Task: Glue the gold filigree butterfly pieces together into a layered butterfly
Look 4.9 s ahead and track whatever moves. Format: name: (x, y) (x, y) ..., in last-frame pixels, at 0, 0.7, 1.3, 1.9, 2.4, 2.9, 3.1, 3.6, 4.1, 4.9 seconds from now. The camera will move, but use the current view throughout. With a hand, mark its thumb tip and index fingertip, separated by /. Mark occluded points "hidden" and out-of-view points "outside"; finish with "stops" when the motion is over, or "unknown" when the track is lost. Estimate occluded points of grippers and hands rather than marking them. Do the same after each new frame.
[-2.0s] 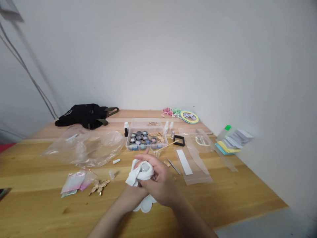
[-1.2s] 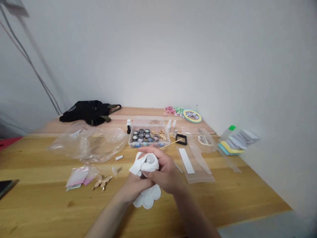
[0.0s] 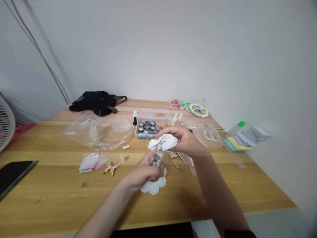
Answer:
white tissue: (164, 142) (166, 152) (223, 149) (225, 151) (227, 154) (228, 158) stops
small clear jar with silver cap: (156, 157) (158, 161) (214, 151) stops
left hand: (160, 175)/(162, 159) (168, 170)/(165, 164) (149, 148)/(149, 147) (146, 152)/(146, 149) (145, 152)/(146, 149) (145, 152)/(146, 149) (145, 153)/(146, 149) (143, 152)/(146, 148) (149, 158)/(152, 158) (146, 153)/(149, 149)
right hand: (161, 149)/(157, 137) (164, 157)/(157, 149) (221, 147)/(222, 143) (219, 144)/(220, 141) (230, 150)/(231, 147) (241, 151)/(242, 150) (220, 142)/(219, 139) (162, 142)/(168, 130) (168, 145)/(171, 140) (169, 148)/(170, 151)

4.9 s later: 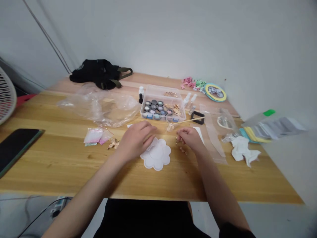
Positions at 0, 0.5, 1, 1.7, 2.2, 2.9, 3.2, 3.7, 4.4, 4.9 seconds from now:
large gold filigree butterfly: (113, 143) (113, 143) (113, 143) (113, 143) (113, 143) (117, 144) (122, 145) (159, 140) (157, 136) (156, 135)
small translucent glue bottle: (126, 136) (126, 136) (140, 124) (144, 121) stops
left hand: (151, 134)/(154, 130) (127, 138)/(123, 132) (140, 126)/(140, 128) (145, 124)/(145, 124) (130, 125)/(129, 121) (115, 146)/(115, 146) (117, 147)/(120, 145) (159, 144)/(162, 128) (159, 136)/(157, 138) (159, 136)/(157, 138)
right hand: (177, 132)/(177, 135) (178, 133)/(177, 136) (187, 132)/(185, 132) (182, 137)/(182, 137) (182, 136)/(182, 138) (179, 139)/(179, 142) (169, 145)/(170, 147) (163, 136)/(162, 141) (183, 135)/(183, 137) (185, 138)/(185, 139)

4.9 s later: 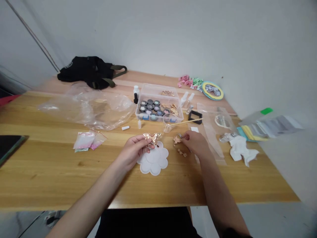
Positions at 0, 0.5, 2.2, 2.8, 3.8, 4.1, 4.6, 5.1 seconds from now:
large gold filigree butterfly: (152, 139) (147, 136) (148, 136) (147, 134) (148, 134) (148, 134) (146, 134) (146, 136)
left hand: (155, 140)/(153, 142) (149, 136)/(146, 138) (148, 135)/(144, 138) (149, 135)/(146, 138) stops
right hand: (183, 139)/(183, 140) (186, 137)/(186, 139) (264, 131)/(238, 139) (183, 115)/(182, 120) (189, 115)/(184, 119) (182, 114)/(178, 117) (183, 112)/(181, 118) (181, 112)/(178, 115)

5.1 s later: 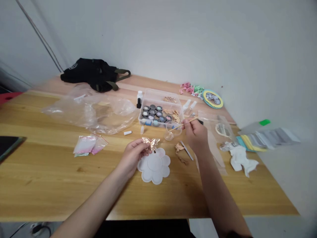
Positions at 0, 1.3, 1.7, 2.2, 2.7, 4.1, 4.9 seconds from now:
thin wooden stick: (183, 124) (178, 127) (181, 127) (179, 128) (179, 127) (184, 129) (167, 122)
small clear plastic cup: (169, 136) (169, 136) (169, 136) (169, 136) (169, 136) (166, 140) (152, 133)
right hand: (185, 120)/(182, 123) (183, 116)/(180, 123) (186, 116)/(185, 126) (185, 117)/(184, 127) (183, 118)/(183, 128) (180, 131)/(178, 130) (160, 125)/(161, 124)

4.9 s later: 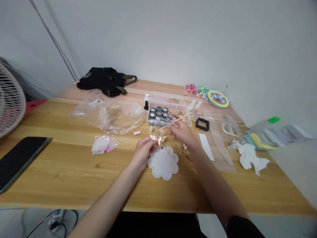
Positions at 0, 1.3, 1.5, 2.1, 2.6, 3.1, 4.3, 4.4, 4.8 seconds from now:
large gold filigree butterfly: (158, 140) (158, 139) (156, 138) (155, 139) (156, 141) (146, 145) (162, 153) (162, 154) (169, 158)
left hand: (159, 141)/(158, 143) (159, 140)/(156, 143) (157, 139)/(155, 142) (155, 139)/(155, 140) (156, 140)/(156, 142) (146, 145)/(141, 139) (167, 155)/(160, 151) (167, 156)/(162, 153) (171, 161)/(169, 164)
right hand: (168, 125)/(168, 124) (198, 150)/(193, 150) (198, 151)/(193, 151) (175, 119)/(173, 121) (175, 118)/(173, 119) (182, 145)/(178, 142) (196, 150)/(192, 150) (196, 150)/(193, 151) (198, 149)/(195, 145)

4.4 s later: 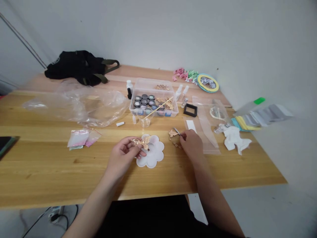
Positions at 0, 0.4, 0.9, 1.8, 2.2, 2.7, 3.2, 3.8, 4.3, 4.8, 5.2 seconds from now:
large gold filigree butterfly: (141, 143) (146, 146) (149, 149) (120, 145) (117, 146) (116, 149) (113, 148) (133, 141) (156, 140) (155, 142) (155, 143)
small translucent glue bottle: (134, 119) (134, 119) (134, 119) (134, 119) (134, 119) (130, 118) (135, 121) (146, 130) (162, 125) (160, 128) (161, 129)
metal tweezers: (179, 133) (183, 131) (182, 131) (180, 136) (181, 139) (181, 139) (181, 139) hidden hidden hidden hidden
left hand: (146, 144)/(142, 142) (148, 150)/(147, 153) (152, 152)/(150, 162) (119, 145)/(118, 149) (118, 146)/(116, 151) (114, 148)/(115, 152) (111, 148)/(113, 150) (134, 140)/(137, 143) (157, 139)/(155, 144) (155, 141)/(156, 144) (155, 141)/(157, 143)
right hand: (182, 136)/(180, 137) (185, 135)/(182, 131) (186, 135)/(181, 132) (183, 141)/(181, 140) (137, 132)/(139, 130) (132, 121)/(137, 122) unknown

